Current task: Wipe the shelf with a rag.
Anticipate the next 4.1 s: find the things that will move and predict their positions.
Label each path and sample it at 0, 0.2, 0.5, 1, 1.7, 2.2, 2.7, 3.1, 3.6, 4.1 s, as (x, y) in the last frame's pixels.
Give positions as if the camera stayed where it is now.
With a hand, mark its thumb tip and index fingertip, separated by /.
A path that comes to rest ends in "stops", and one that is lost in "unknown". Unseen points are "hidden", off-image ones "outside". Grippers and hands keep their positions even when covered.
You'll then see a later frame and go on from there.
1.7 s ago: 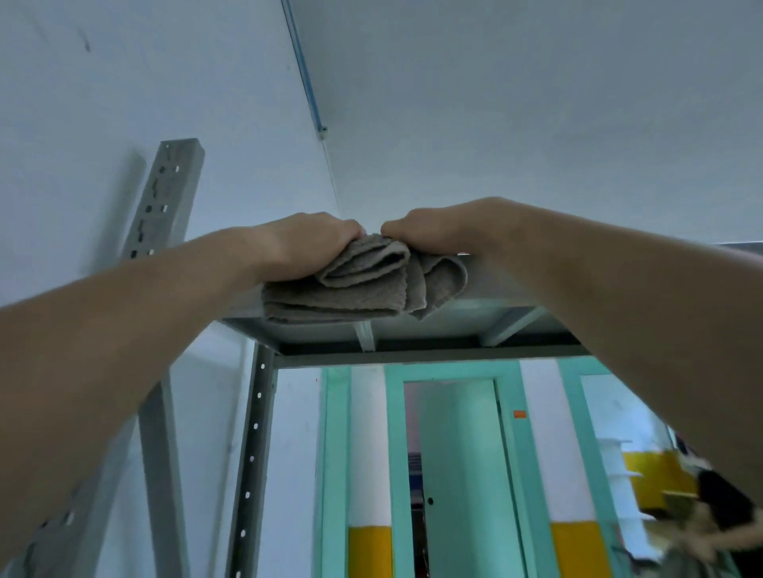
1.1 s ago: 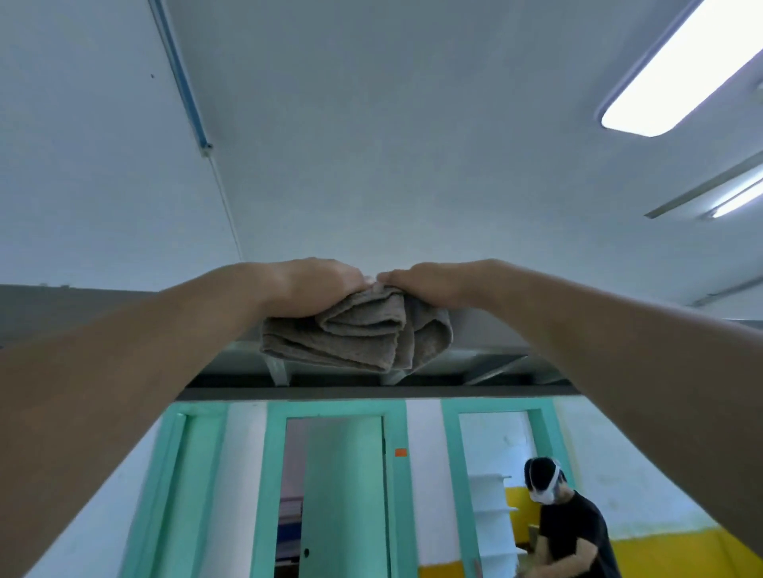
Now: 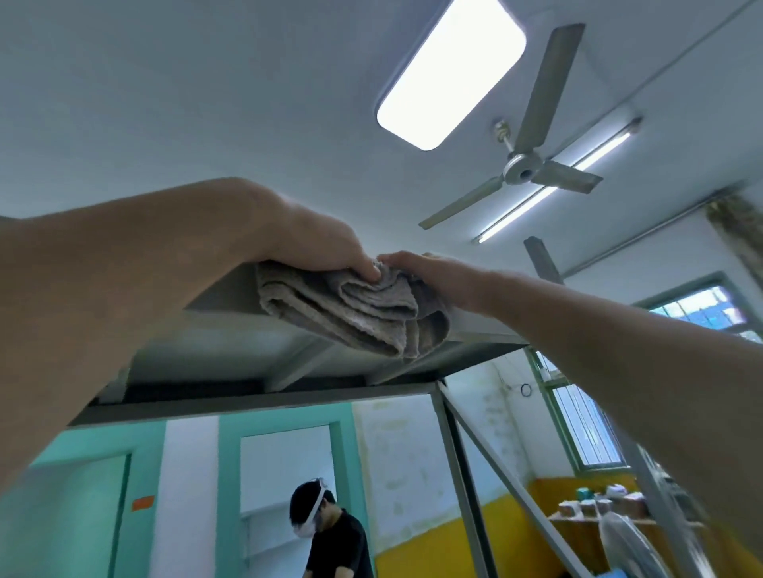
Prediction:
gray cloth rag: (360, 307) (422, 313) (510, 327) (554, 338) (559, 331) (477, 314) outside hidden hidden hidden
left hand: (377, 282)/(358, 300) (448, 301)/(421, 308) (530, 305)/(516, 314) (575, 312)/(548, 305) (576, 341)/(555, 287) (479, 335)/(477, 265) outside unknown
right hand: (377, 263)/(379, 296) (435, 276)/(438, 308) (514, 292)/(517, 318) (574, 303)/(552, 307) (578, 312)/(555, 291) (503, 310)/(486, 274) unknown

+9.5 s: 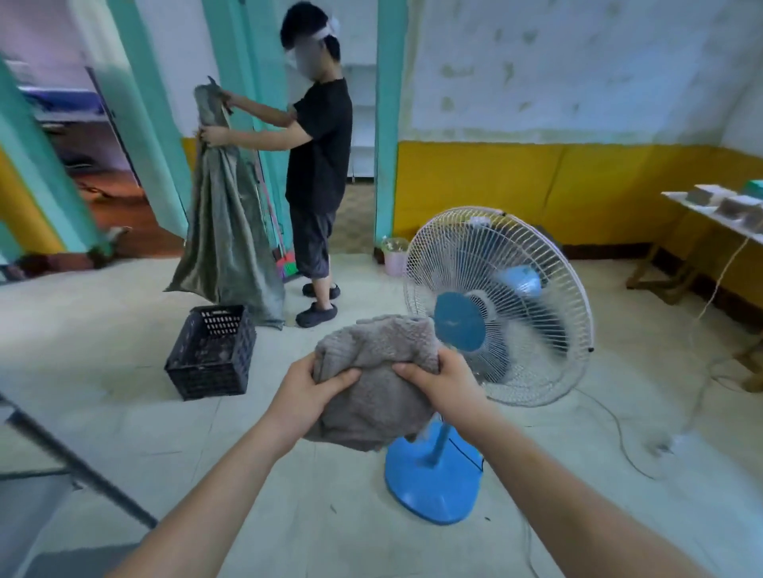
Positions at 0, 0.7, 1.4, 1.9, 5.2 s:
gray cloth rag: (373, 381) (192, 273) outside outside hidden
left hand: (358, 371)/(354, 358) (178, 277)/(173, 268) outside outside unknown
right hand: (395, 367)/(400, 360) (200, 260)/(195, 257) outside outside unknown

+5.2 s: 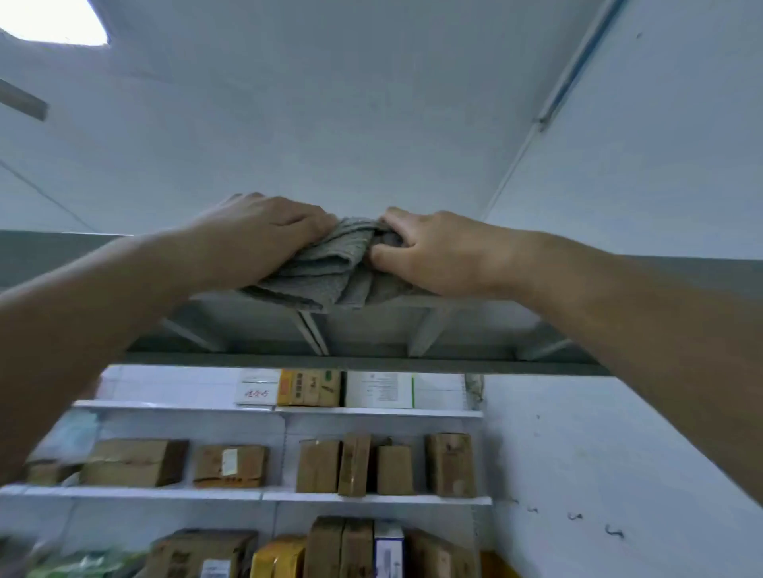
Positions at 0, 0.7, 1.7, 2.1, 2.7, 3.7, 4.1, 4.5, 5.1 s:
gray cloth rag: (340, 265) (146, 276) outside outside outside (484, 290) (731, 301) outside outside
left hand: (327, 223)/(328, 241) (100, 273)/(117, 205) outside outside outside (461, 234)/(442, 249) (711, 248)/(674, 261) outside outside
right hand: (357, 250)/(373, 246) (138, 243)/(206, 202) outside outside outside (503, 229)/(514, 248) (734, 240)/(760, 257) outside outside

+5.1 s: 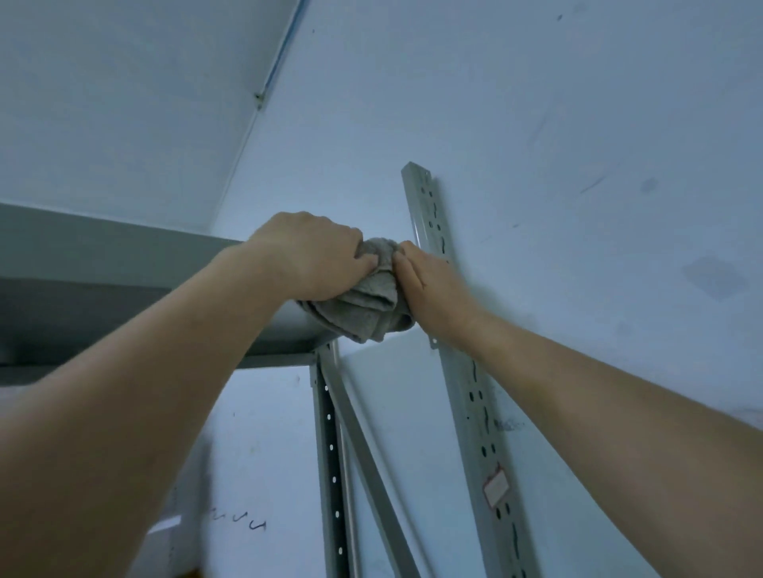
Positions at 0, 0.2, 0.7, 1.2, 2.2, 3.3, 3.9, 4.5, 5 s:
gray cloth rag: (370, 296) (375, 296) (314, 277) outside hidden outside outside outside hidden
left hand: (376, 250)/(344, 259) (379, 265)/(364, 244) (299, 297)/(304, 213) outside unknown
right hand: (396, 253)/(400, 278) (399, 276)/(390, 261) (337, 279)/(362, 229) outside unknown

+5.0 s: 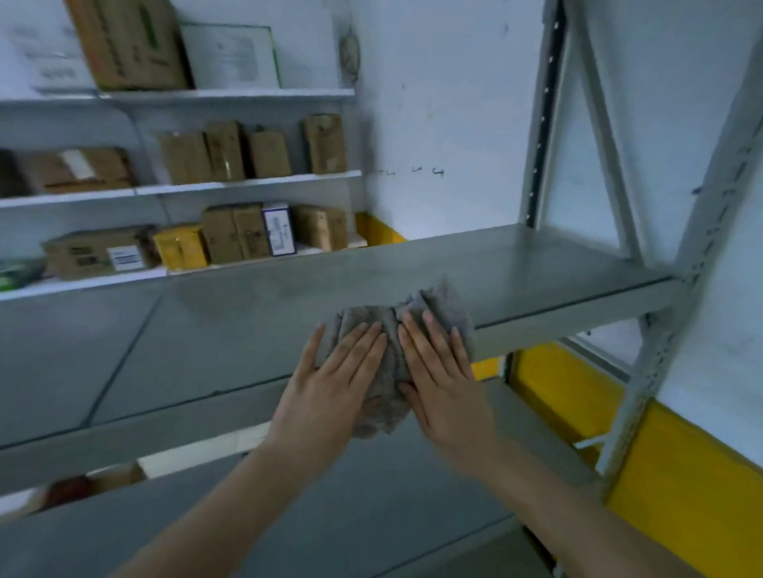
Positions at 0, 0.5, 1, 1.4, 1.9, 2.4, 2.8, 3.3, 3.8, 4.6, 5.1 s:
gray cloth rag: (393, 352) outside outside outside outside outside outside outside outside outside outside
left hand: (357, 409)/(371, 337) outside outside outside outside outside outside outside outside outside outside
right hand: (404, 374)/(406, 327) outside outside outside outside outside outside outside outside outside outside

